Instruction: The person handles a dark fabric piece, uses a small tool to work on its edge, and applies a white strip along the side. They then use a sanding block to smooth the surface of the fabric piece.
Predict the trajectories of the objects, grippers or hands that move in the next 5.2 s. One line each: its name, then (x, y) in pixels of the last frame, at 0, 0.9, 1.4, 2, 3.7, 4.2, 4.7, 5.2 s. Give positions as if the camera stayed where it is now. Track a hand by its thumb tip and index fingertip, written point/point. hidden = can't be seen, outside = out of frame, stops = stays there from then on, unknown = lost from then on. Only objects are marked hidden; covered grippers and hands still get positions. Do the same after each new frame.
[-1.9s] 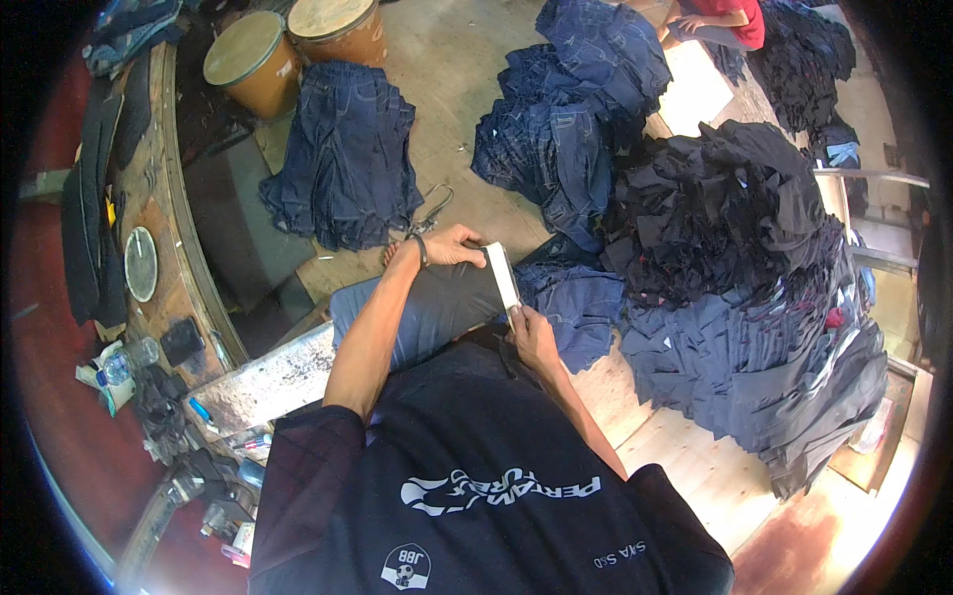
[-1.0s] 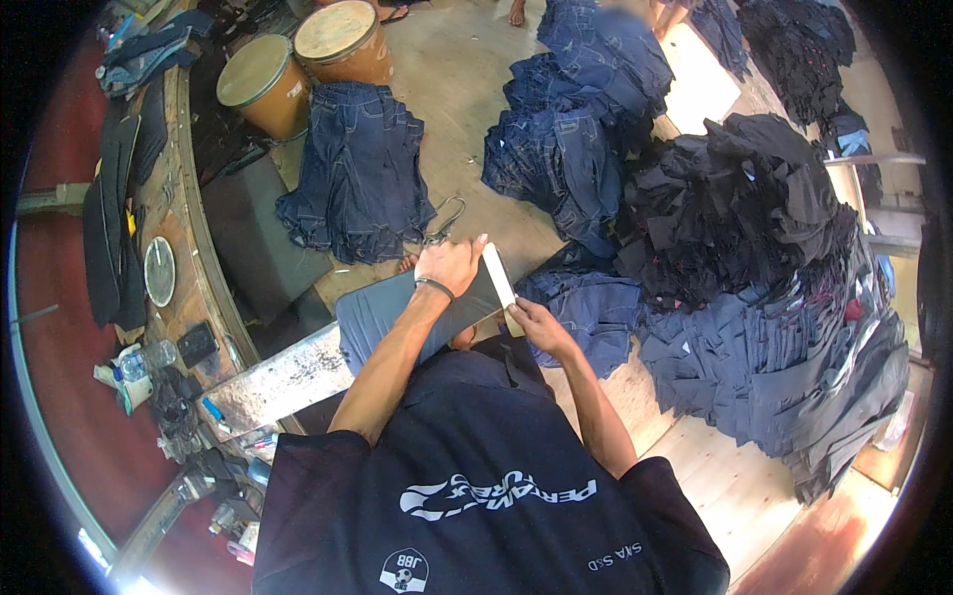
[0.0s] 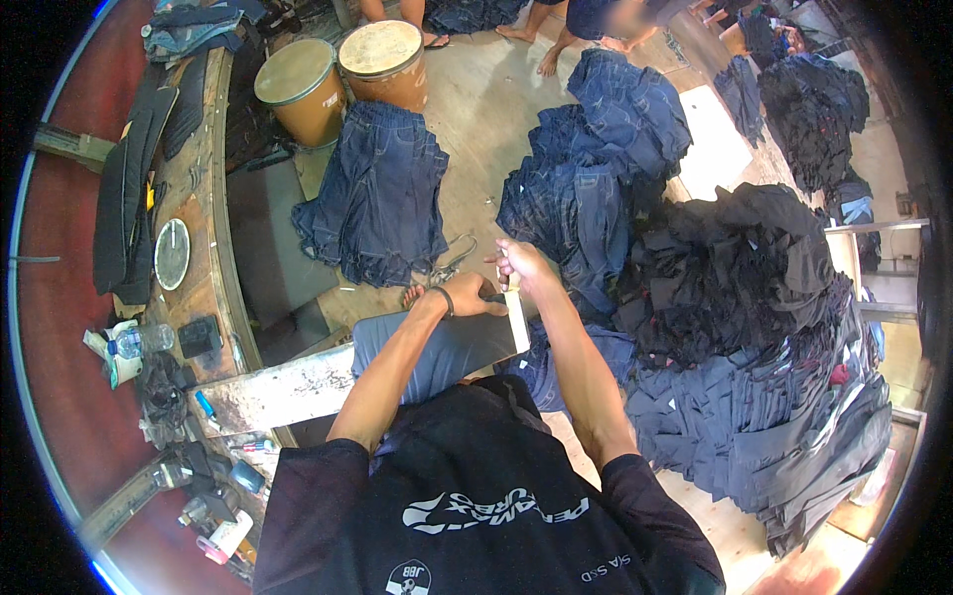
dark grey fabric piece: (439, 348) (443, 342) (423, 332) (429, 363) (425, 345) (414, 335) (413, 354) (413, 354)
white tape strip: (517, 320) (517, 320) (519, 348) (521, 354) (520, 333) (515, 320) hidden hidden
roll of white tape: (512, 280) (523, 358) (513, 362) (508, 356) (542, 384) (528, 345) (450, 298) (258, 489)
left hand: (504, 315)/(488, 301) (502, 311)/(511, 289) (559, 318)/(525, 318) (512, 346)/(509, 332) (528, 322)/(498, 289) (515, 281)/(495, 282) (376, 361)/(349, 332) (276, 488)/(262, 479)
right hand: (496, 239)/(489, 255) (522, 347)/(516, 374) (515, 346)/(520, 351) (511, 348)/(511, 347) (537, 380)/(543, 379) (531, 322)/(543, 320) (471, 283)/(476, 238) (267, 492)/(237, 462)

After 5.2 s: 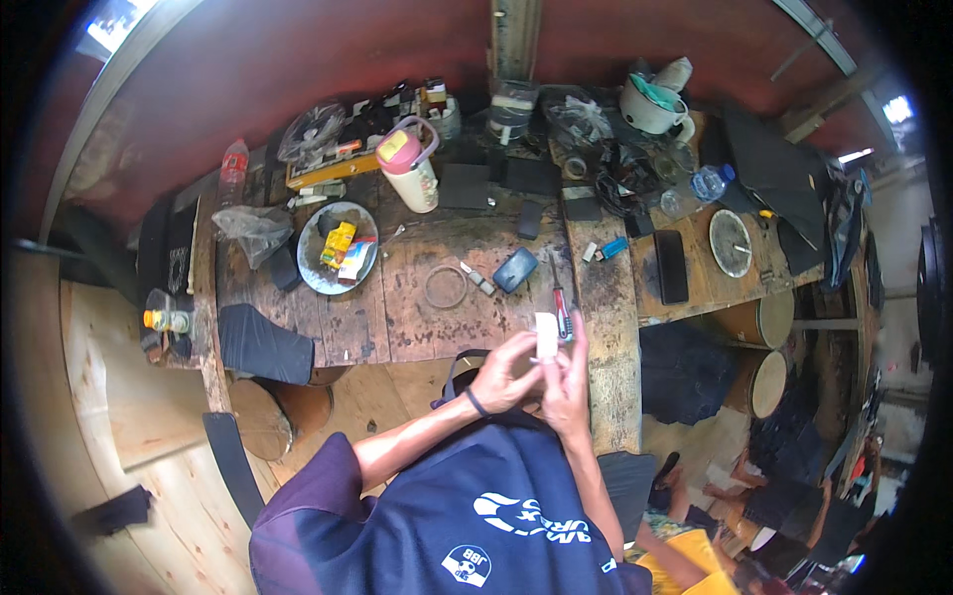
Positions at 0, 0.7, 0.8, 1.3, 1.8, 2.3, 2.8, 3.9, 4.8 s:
roll of white tape: (546, 336) (379, 302) (379, 302) (379, 302) (379, 302) (379, 302) (379, 302) (379, 302) hidden
red-handled screwdriver: (561, 308) (553, 301) (555, 310) (640, 485) (633, 518) (610, 551) (614, 474) (619, 472) (618, 463)
left hand: (546, 366)/(552, 341) (510, 304)/(510, 289) (544, 301)/(548, 289) (593, 453)/(627, 437) (571, 449)/(618, 438) (573, 453)/(620, 443) (610, 427)/(639, 406) (603, 431)/(612, 427) (600, 449)/(622, 441)
right hand: (546, 355)/(581, 315) (545, 324)/(564, 310) (548, 329)/(566, 320) (636, 475)/(644, 478) (629, 510)/(642, 512) (607, 543)/(614, 546) (608, 464)/(602, 471) (610, 458)/(601, 458) (609, 450)/(607, 452)

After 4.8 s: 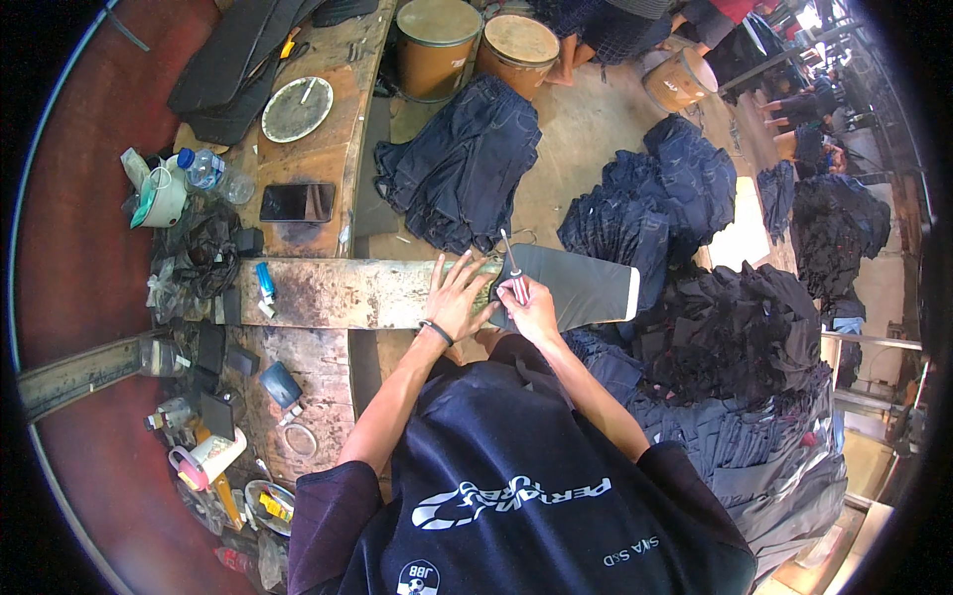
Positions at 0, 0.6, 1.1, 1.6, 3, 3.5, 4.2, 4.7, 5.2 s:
red-handled screwdriver: (518, 281) (532, 282) (533, 294) (514, 282) (505, 276) (505, 280) (508, 279) (515, 280) (508, 280)
right hand: (499, 291)/(503, 290) (530, 292)/(539, 272) (544, 308)/(539, 291) (522, 290)/(523, 272) (506, 278)/(519, 270) (518, 287)/(519, 272) (509, 284)/(524, 278) (516, 285)/(527, 273) (508, 286)/(524, 277)

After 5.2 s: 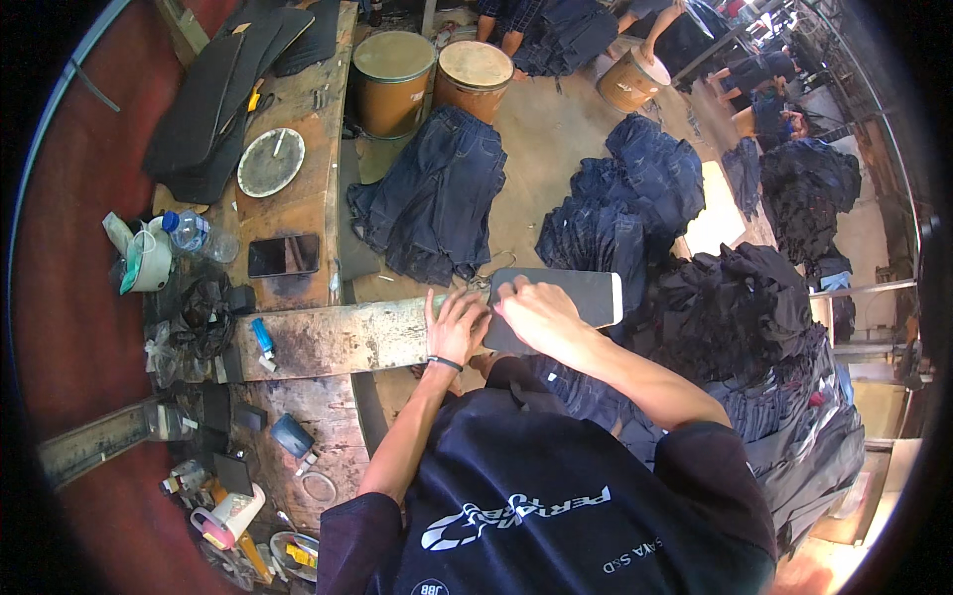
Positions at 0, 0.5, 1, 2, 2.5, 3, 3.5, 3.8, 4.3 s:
dark grey fabric piece: (563, 299) (563, 299) (563, 299) (545, 309) (544, 311) (538, 311) (548, 310) (534, 308) (522, 318)
white tape strip: (616, 297) (616, 297) (616, 297) (621, 280) (617, 286) (614, 292) (612, 298) (612, 298) (597, 307)
red-handled screwdriver: (497, 305) (500, 308) (496, 306) (611, 280) (619, 276) (617, 288) (626, 307) (631, 312) (615, 321)
left hand: (487, 317)/(483, 310) (491, 320)/(483, 310) (492, 319)/(481, 298) (476, 311)/(453, 309) (476, 317)/(452, 315) (481, 308)/(458, 291) (558, 315)/(550, 268) (587, 296)/(590, 273) (595, 285)/(590, 287)
right hand: (498, 310)/(512, 300) (498, 304)/(514, 299) (499, 304)/(515, 303) (616, 292)/(614, 289) (623, 289)/(619, 285) (615, 298)/(612, 296) (608, 311)/(611, 316) (610, 315)/(603, 319) (596, 327)/(586, 332)

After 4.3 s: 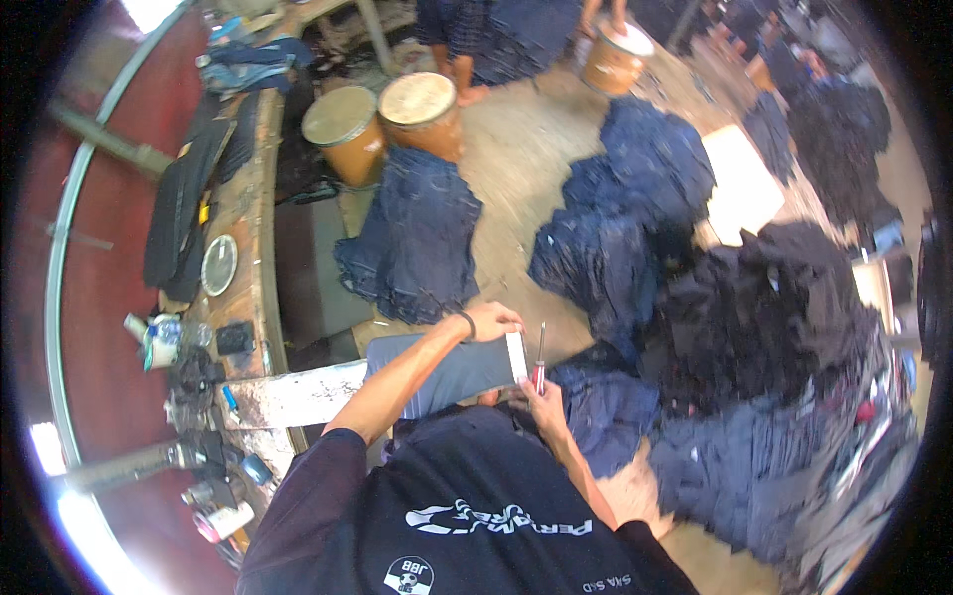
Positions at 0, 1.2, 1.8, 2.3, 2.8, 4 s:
white tape strip: (517, 357) (495, 361) stops
red-handled screwdriver: (539, 372) (292, 522) (283, 532) stops
black smartphone: (235, 338) (235, 338) (235, 338) (235, 338) (259, 333) (405, 373)
left hand: (519, 330)/(522, 331) (297, 513)/(302, 520) (238, 453)/(237, 440) (118, 522)/(105, 492) (264, 344)/(256, 312) (264, 370)/(252, 366)
right hand: (524, 377)/(520, 381) (384, 382)/(369, 353) (394, 375)/(392, 357) (417, 351)/(419, 343) (412, 355)/(413, 348) (434, 395)/(438, 345)

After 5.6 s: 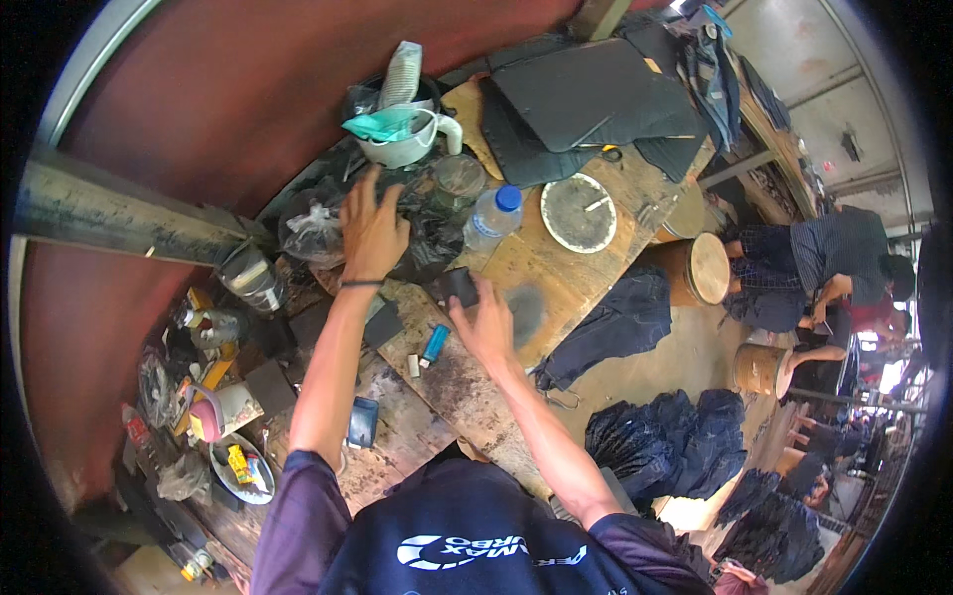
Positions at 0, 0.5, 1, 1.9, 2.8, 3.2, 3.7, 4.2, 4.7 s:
thick black sanding block: (457, 287) (489, 305) (440, 282) stops
flat grey sanding block: (380, 321) (380, 321) (380, 321) (480, 396) (494, 272) (609, 321) (517, 248) (614, 296) (576, 269)
left hand: (396, 213)/(400, 189) (445, 294)/(444, 272) (442, 404)/(434, 400) (465, 404)/(471, 378) (451, 307)/(457, 279) (453, 307)/(456, 278) (448, 326)/(444, 296) (473, 327)/(474, 301) (468, 338)/(471, 318)
right hand: (454, 300)/(471, 272) (509, 308)/(502, 281) (450, 279)/(469, 260) (488, 408)/(487, 375) (488, 271)/(510, 247) (600, 329)/(622, 312) (517, 246)/(545, 232) (606, 298)/(630, 286) (572, 271)/(599, 270)

